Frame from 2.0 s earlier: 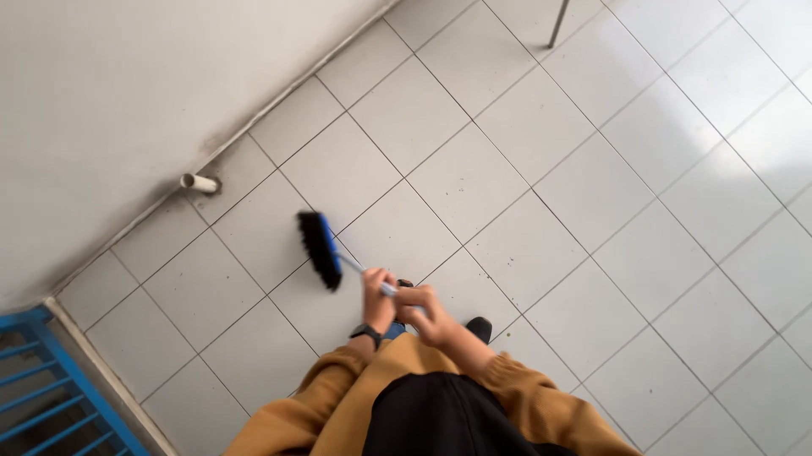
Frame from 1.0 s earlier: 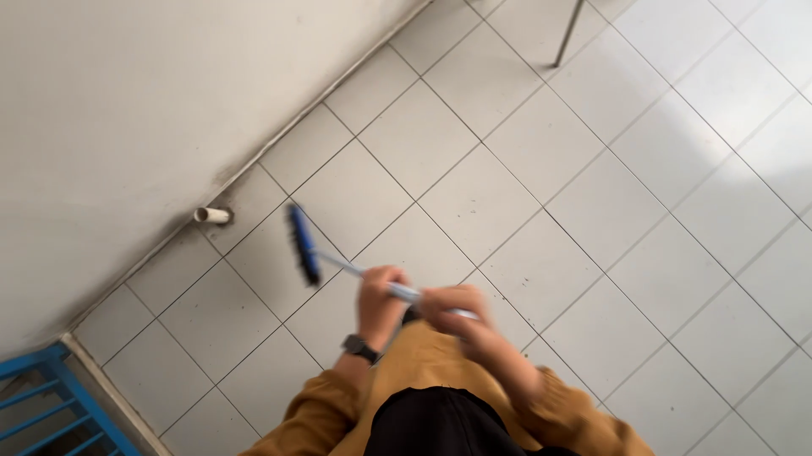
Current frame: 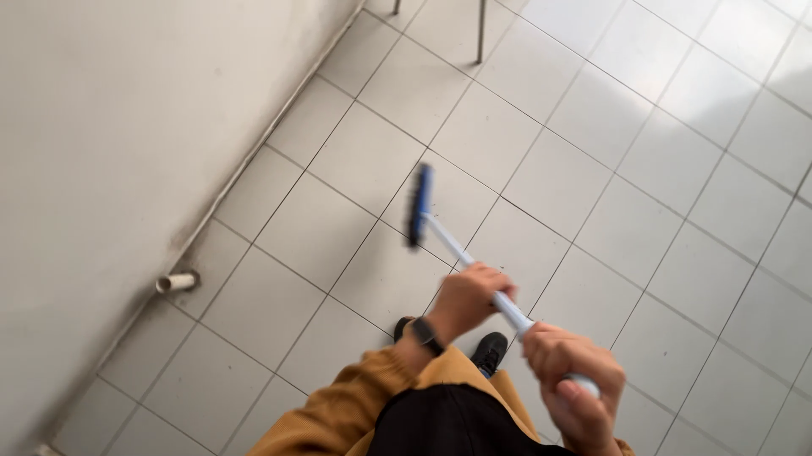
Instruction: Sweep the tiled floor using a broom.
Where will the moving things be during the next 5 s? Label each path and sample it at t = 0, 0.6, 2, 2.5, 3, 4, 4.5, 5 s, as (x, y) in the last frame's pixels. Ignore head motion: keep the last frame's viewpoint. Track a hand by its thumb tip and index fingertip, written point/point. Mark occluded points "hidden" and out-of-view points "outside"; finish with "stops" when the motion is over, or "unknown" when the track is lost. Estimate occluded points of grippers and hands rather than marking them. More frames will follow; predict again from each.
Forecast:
blue broom with black bristles: (457, 251) (425, 209) (559, 370) (738, 418) outside outside outside outside
left hand: (507, 290)/(501, 292) (447, 249)/(448, 252) (575, 388)/(568, 391) (721, 444)/(701, 441) outside outside outside outside
right hand: (558, 375)/(556, 377) (480, 276)/(474, 281) (664, 450)/outside outside outside outside outside outside

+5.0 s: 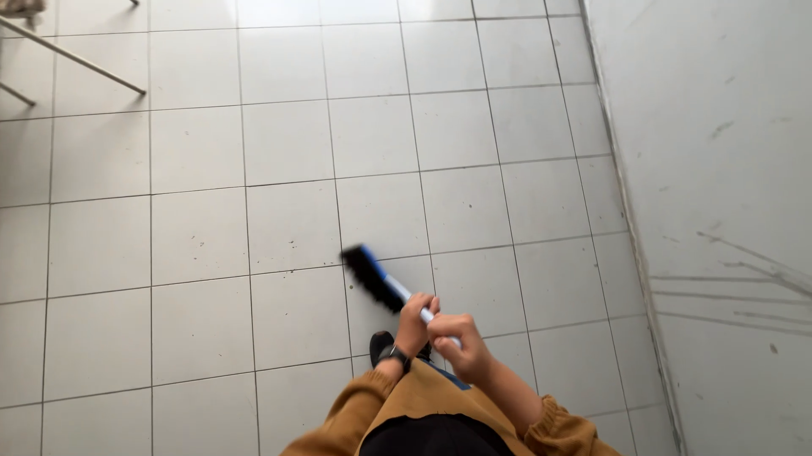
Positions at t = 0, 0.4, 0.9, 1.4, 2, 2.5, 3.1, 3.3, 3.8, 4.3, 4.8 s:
blue broom with black bristles: (398, 290) (476, 242) (487, 323) (494, 367) (570, 210) (579, 282) (563, 326) (606, 291) (679, 194) (754, 313) (688, 372)
left hand: (436, 307)/(430, 311) (484, 283)/(475, 288) (513, 320)/(510, 321) (507, 343)/(505, 337) (578, 246)/(567, 251) (628, 292)/(607, 297) (577, 310)/(569, 311) (612, 277)/(611, 278) (675, 223)/(672, 218) (765, 264)/(761, 275) (674, 317)/(666, 320)
right hand: (438, 343)/(446, 347) (459, 372)/(469, 368) (626, 322)/(621, 340) (568, 318)/(573, 335) (608, 314)/(613, 311) (774, 302)/(764, 319) (642, 279)/(654, 292) (710, 248)/(719, 263) (786, 245)/(784, 248) outside (767, 285)/(773, 297)

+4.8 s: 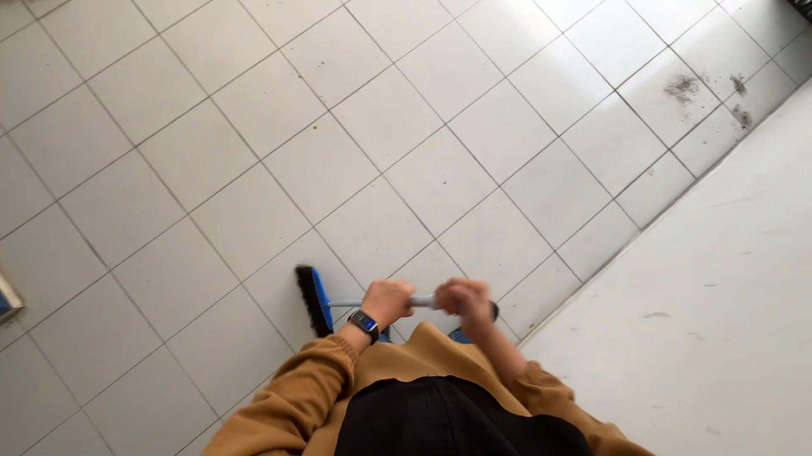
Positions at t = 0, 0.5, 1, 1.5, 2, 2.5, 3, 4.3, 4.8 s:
blue broom with black bristles: (351, 304) (508, 254) (614, 217) (512, 265) (564, 220) (593, 195) (454, 225) (685, 106) (563, 111)
left hand: (411, 307)/(404, 299) (540, 287)/(530, 282) (616, 254)/(605, 252) (541, 276)/(527, 280) (582, 258)/(576, 260) (603, 244)/(593, 243) (504, 246)/(496, 241) (682, 159)/(665, 156) (606, 138)/(597, 135)
right hand: (455, 285)/(452, 304) (609, 296)/(611, 315) (679, 300)/(682, 301) (628, 280)/(615, 297) (632, 281)/(637, 288) (642, 278)/(650, 280) (608, 214)/(597, 238) (777, 134)/(765, 140) (782, 64)/(767, 90)

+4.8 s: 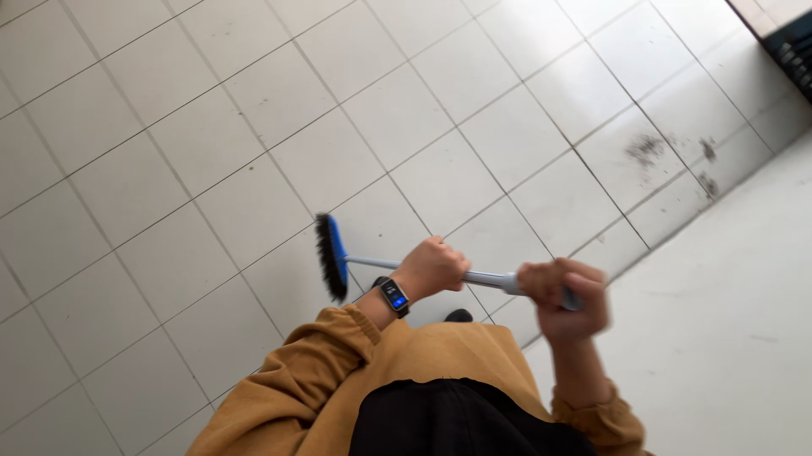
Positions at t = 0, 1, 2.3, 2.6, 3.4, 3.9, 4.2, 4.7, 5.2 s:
blue broom with black bristles: (384, 263) (429, 239) (302, 242) (420, 200) (479, 114) (324, 141) (419, 96) (446, 31) (283, 70)
left hand: (461, 273)/(447, 272) (451, 293)/(448, 281) (354, 247)/(349, 257) (442, 230)/(436, 229) (553, 160)/(536, 151) (371, 165)/(366, 167) (441, 137)/(442, 141) (499, 87)/(492, 82) (327, 100)/(324, 108)
right hand: (575, 280)/(565, 300) (476, 303)/(474, 320) (368, 242)/(366, 262) (429, 230)/(426, 235) (674, 111)/(664, 130) (379, 145)/(384, 158) (421, 120)/(430, 132) (511, 1)/(517, 39) (328, 77)/(329, 86)

